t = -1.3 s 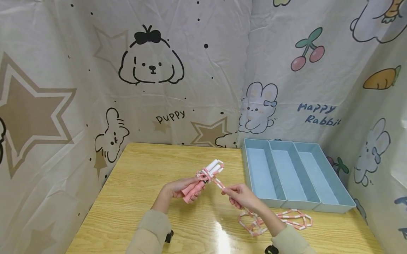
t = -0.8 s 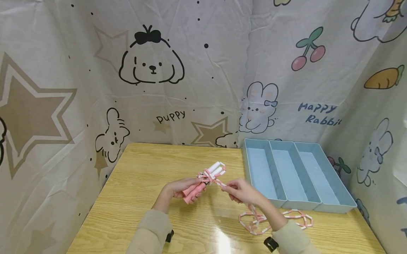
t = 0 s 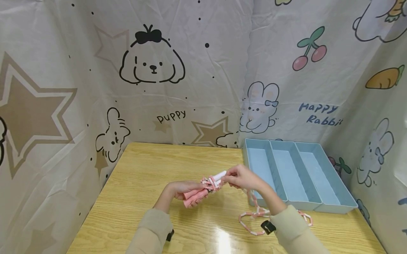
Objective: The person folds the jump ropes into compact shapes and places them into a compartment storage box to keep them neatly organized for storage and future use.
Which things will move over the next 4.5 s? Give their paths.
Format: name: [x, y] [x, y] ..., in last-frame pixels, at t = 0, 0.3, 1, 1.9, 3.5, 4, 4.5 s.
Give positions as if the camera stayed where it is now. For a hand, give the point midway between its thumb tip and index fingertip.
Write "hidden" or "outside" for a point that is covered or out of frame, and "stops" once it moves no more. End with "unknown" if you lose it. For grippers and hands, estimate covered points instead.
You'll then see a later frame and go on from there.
pink and white beaded jump rope: [209, 186] [212, 188] [216, 195] [217, 197] [215, 184] [210, 174] [209, 173]
left hand: [205, 190] [207, 193] [210, 199] [210, 204] [208, 195] [204, 186] [204, 184]
right hand: [224, 181] [224, 179] [222, 181] [220, 180] [219, 180] [216, 186] [214, 189]

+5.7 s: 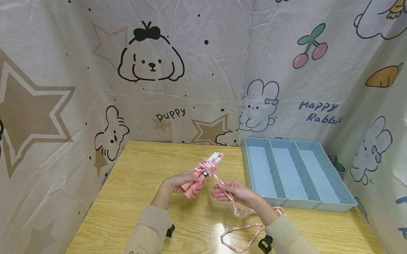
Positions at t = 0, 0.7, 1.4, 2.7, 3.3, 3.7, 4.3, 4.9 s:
pink and white beaded jump rope: [206, 170] [205, 170] [208, 175] [208, 184] [210, 188] [213, 190] [217, 195] [219, 197]
left hand: [202, 181] [201, 180] [203, 185] [202, 193] [203, 196] [204, 198] [207, 203] [208, 206]

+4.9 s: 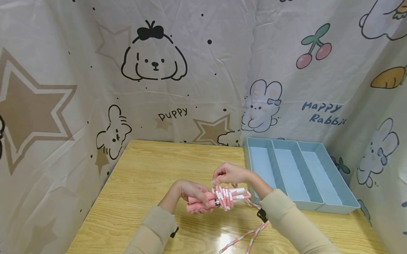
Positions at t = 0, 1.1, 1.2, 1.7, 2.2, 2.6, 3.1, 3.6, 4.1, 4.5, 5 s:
pink and white beaded jump rope: [221, 198] [219, 185] [218, 183] [210, 170] [209, 169] [209, 170] [208, 171] [209, 171] [206, 168] [204, 167] [206, 169]
left hand: [209, 206] [208, 196] [208, 194] [204, 182] [204, 182] [204, 182] [204, 182] [204, 182] [203, 180] stops

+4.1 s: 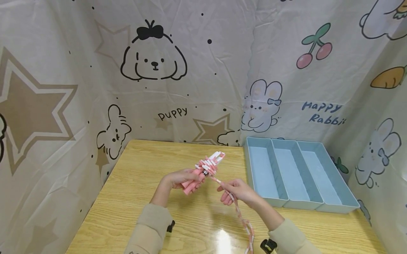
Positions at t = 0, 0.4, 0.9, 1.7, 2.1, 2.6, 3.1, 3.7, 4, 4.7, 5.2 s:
pink and white beaded jump rope: [206, 169] [204, 167] [206, 170] [210, 180] [213, 182] [215, 185] [218, 189] [221, 183] [222, 178] [214, 165] [209, 163]
left hand: [203, 180] [201, 178] [201, 180] [201, 190] [202, 192] [203, 195] [206, 198] [210, 195] [212, 191] [210, 180] [208, 176]
right hand: [218, 186] [219, 186] [219, 183] [223, 177] [224, 173] [222, 170] [223, 171] [223, 167] [224, 166] [223, 169] [222, 171]

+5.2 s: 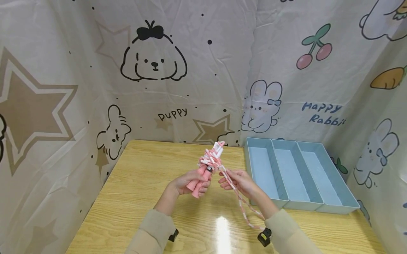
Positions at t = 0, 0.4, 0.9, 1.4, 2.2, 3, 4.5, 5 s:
pink and white beaded jump rope: [209, 164] [209, 163] [206, 162] [205, 162] [204, 161] [207, 165] [221, 194] [221, 195]
left hand: [208, 176] [207, 177] [205, 176] [203, 175] [203, 175] [204, 177] [210, 202] [208, 204]
right hand: [222, 172] [222, 174] [223, 176] [226, 179] [229, 179] [229, 178] [221, 177] [217, 177]

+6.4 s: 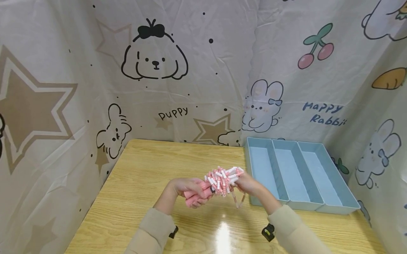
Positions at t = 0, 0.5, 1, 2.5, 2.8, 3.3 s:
pink and white beaded jump rope: [218, 183] [213, 175] [212, 174] [211, 173] [212, 174] [213, 176]
left hand: [207, 196] [205, 188] stops

